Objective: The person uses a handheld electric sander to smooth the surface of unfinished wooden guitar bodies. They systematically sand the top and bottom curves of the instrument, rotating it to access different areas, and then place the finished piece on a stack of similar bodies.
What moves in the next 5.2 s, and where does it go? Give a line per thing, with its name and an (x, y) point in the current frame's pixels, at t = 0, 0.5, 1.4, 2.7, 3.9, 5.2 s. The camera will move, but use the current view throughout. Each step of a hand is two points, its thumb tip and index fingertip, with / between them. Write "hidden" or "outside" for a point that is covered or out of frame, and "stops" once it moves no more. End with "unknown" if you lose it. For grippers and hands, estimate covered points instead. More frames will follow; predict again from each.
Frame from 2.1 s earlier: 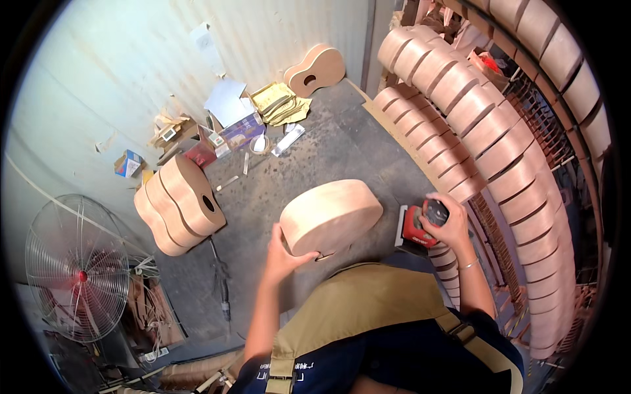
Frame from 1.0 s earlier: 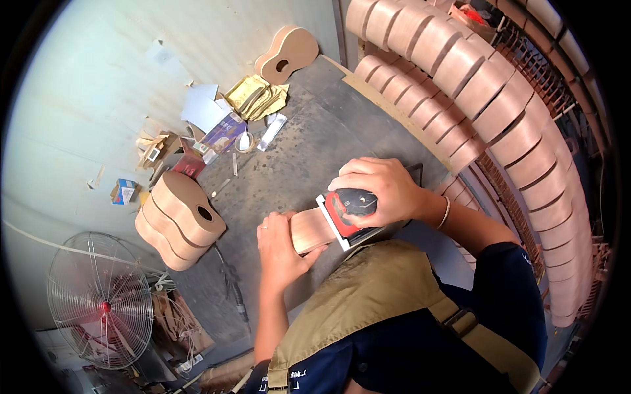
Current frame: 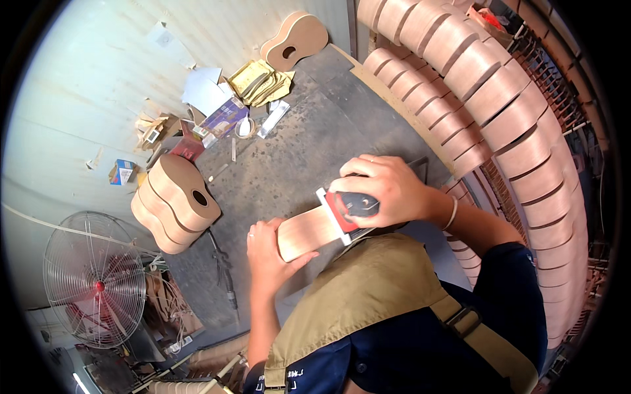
unfinished wooden guitar body: (310, 231) (303, 234) (293, 239) (285, 229) (289, 229) (289, 212)
red and black electric sander: (348, 210) (343, 216) (328, 222) (315, 213) (402, 189) (309, 177)
left hand: (317, 254)/(283, 222) (311, 256)/(274, 229) (305, 259)/(267, 230) (292, 250)/(258, 225) (266, 187)/(235, 173) (312, 239)/(286, 219)
right hand: (351, 211)/(336, 190) (348, 221)/(332, 196) (333, 232)/(317, 207) (326, 231)/(303, 201) (405, 195)/(423, 171) (316, 183)/(307, 146)

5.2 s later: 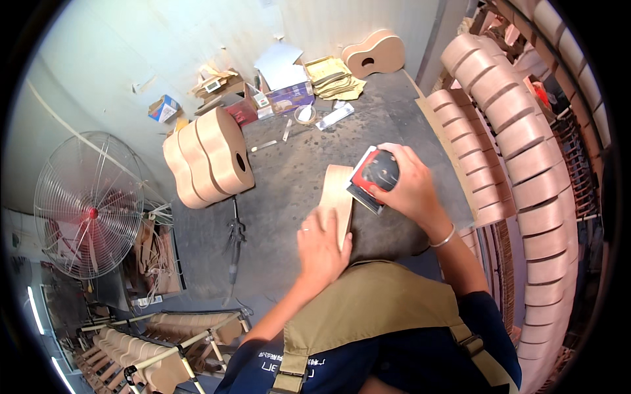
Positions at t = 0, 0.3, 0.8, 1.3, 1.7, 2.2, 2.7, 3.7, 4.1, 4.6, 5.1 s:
unfinished wooden guitar body: (335, 205) (338, 204) (337, 203) (337, 207) (337, 211) (336, 212) (334, 219) (340, 234) (337, 213) stops
red and black electric sander: (373, 177) (340, 173) (333, 171) (333, 178) (333, 180) (327, 180) (326, 184) (328, 194) (336, 174) (334, 176) (331, 171)
left hand: (346, 236)/(331, 210) (352, 239)/(344, 213) (354, 237)/(345, 211) (350, 238)/(345, 213) (351, 236)/(344, 213) (347, 239)/(344, 218) (350, 242)/(336, 223) (367, 247)/(332, 219) (370, 246)/(334, 218) (362, 247)/(343, 223) (357, 247)/(342, 225)
right hand: (376, 186)/(382, 149) (343, 180)/(335, 150) (344, 187)/(321, 157) (340, 193)/(323, 158) (339, 192)/(322, 158) (327, 192)/(318, 159) (323, 197)/(318, 164) (326, 206)/(316, 169) (339, 190)/(325, 157) (340, 184)/(322, 151) (331, 174)/(313, 145)

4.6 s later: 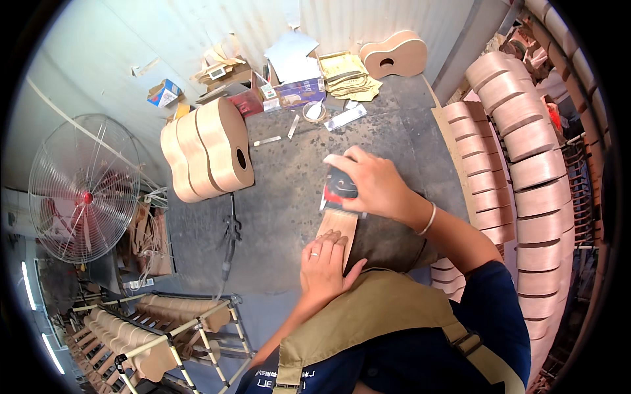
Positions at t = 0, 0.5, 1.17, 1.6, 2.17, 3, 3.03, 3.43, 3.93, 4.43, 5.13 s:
unfinished wooden guitar body: (338, 225) (336, 225) (341, 210) (340, 211) (341, 212) (339, 220) (339, 216) (345, 205) (358, 221) (320, 249) (301, 253)
red and black electric sander: (340, 188) (337, 181) (342, 164) (343, 167) (338, 172) (345, 179) (345, 174) (357, 175) (436, 194) (382, 243) (371, 254)
left hand: (360, 262)/(343, 237) (355, 262)/(342, 238) (351, 267)/(343, 238) (350, 268)/(342, 240) (353, 261)/(343, 235) (353, 262)/(345, 235) (352, 262)/(344, 235) (350, 260)/(345, 221) (361, 226)/(344, 190) (329, 267)/(320, 230) (288, 277)/(279, 240)
right hand: (345, 197)/(330, 160) (337, 184)/(320, 150) (337, 159)/(326, 133) (340, 161)/(330, 140) (337, 175)/(326, 137) (347, 182)/(328, 149) (347, 176)/(330, 146) (359, 160)/(347, 152) (442, 196)/(440, 166) (390, 251)/(376, 217) (379, 262)/(371, 228)

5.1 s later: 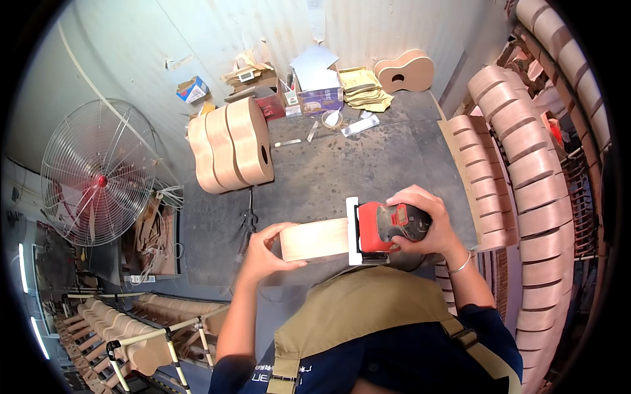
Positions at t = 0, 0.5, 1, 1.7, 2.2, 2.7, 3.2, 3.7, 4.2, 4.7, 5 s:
unfinished wooden guitar body: (317, 240) (318, 241) (322, 237) (315, 241) (291, 246) (302, 240) (312, 240) (307, 240) (302, 243) (300, 245) (309, 242)
red and black electric sander: (386, 228) (378, 237) (363, 234) (349, 232) (354, 241) (365, 242) (356, 238) (349, 236) (343, 233) (352, 229) (350, 233)
left hand: (305, 263)/(297, 227) (309, 263)/(302, 228) (330, 257)/(321, 220) (326, 258)/(319, 223) (275, 267)/(266, 234) (298, 261)/(277, 226) (315, 260)/(296, 222) (314, 261)/(291, 224) (312, 264)/(287, 226) (299, 267)/(271, 233) (311, 266)/(283, 230)
right hand: (393, 238)/(387, 202) (390, 247)/(374, 213) (373, 245)/(351, 211) (357, 246)/(341, 212) (367, 251)/(362, 220) (370, 253)/(368, 224) (358, 248)/(351, 220) (349, 248)/(345, 222) (353, 243)/(337, 220) (358, 244)/(341, 220) (353, 247)/(337, 223)

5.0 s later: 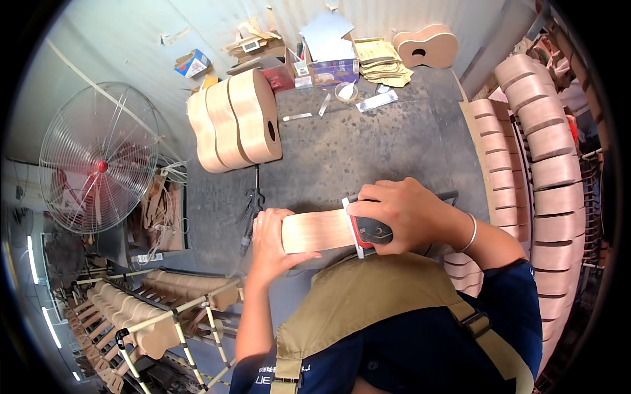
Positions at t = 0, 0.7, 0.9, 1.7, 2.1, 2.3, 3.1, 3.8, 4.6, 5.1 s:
unfinished wooden guitar body: (320, 230) (309, 232) (295, 237) (287, 234) (288, 230) (286, 235) (309, 215) (355, 206) (365, 207) (366, 206)
red and black electric sander: (367, 228) (351, 228) (358, 225) (361, 219) (346, 225) (366, 220) (423, 216) (436, 213) (381, 177) (379, 175)
left hand: (322, 256)/(293, 216) (314, 258)/(284, 219) (286, 261)/(255, 227) (271, 257)/(244, 230) (283, 254)/(254, 220) (267, 260)/(239, 232) (292, 182)/(259, 158) (347, 237)/(316, 212) (370, 241)/(374, 216) (369, 240)/(375, 216)
right hand: (368, 243)/(354, 216) (360, 242)/(342, 215) (368, 240)/(350, 213) (370, 237)/(365, 205) (356, 242)/(346, 211) (368, 239)/(372, 208) (423, 223)/(442, 203) (436, 219)/(455, 200) (381, 190)/(376, 153) (378, 190)/(375, 151)

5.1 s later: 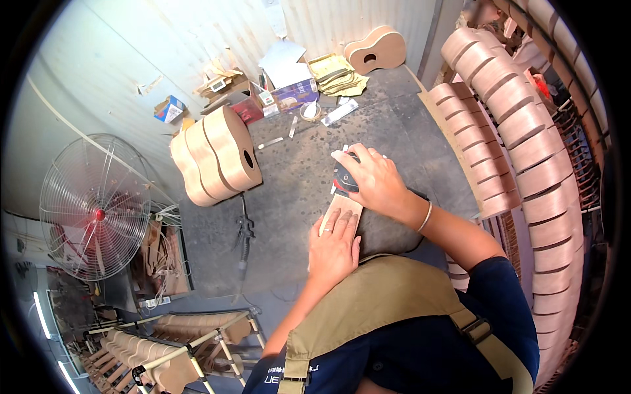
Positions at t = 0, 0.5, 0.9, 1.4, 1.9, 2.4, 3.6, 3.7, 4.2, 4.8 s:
unfinished wooden guitar body: (343, 209) (342, 212) (344, 211) (344, 208) (341, 217) (341, 212) (347, 200) (347, 199) (348, 202) (337, 224)
red and black electric sander: (346, 176) (344, 182) (341, 179) (342, 172) (345, 185) (347, 174) (354, 170) (350, 164) (352, 162) (427, 203)
left hand: (354, 240)/(354, 216) (353, 239)/(353, 218) (353, 238)/(352, 218) (352, 239)/(353, 218) (352, 233)/(352, 222) (350, 239)/(351, 224) (344, 245)/(347, 227) (344, 245)/(347, 227) (345, 241)/(347, 221) (352, 201)/(332, 160)
right hand: (350, 190)/(336, 155) (344, 191)/(333, 156) (340, 192)/(332, 158) (344, 191)/(332, 155) (342, 186)/(332, 154) (343, 175)/(329, 146) (351, 159)/(344, 153) (347, 156)/(337, 141) (344, 158)/(337, 131) (426, 207)/(433, 179)

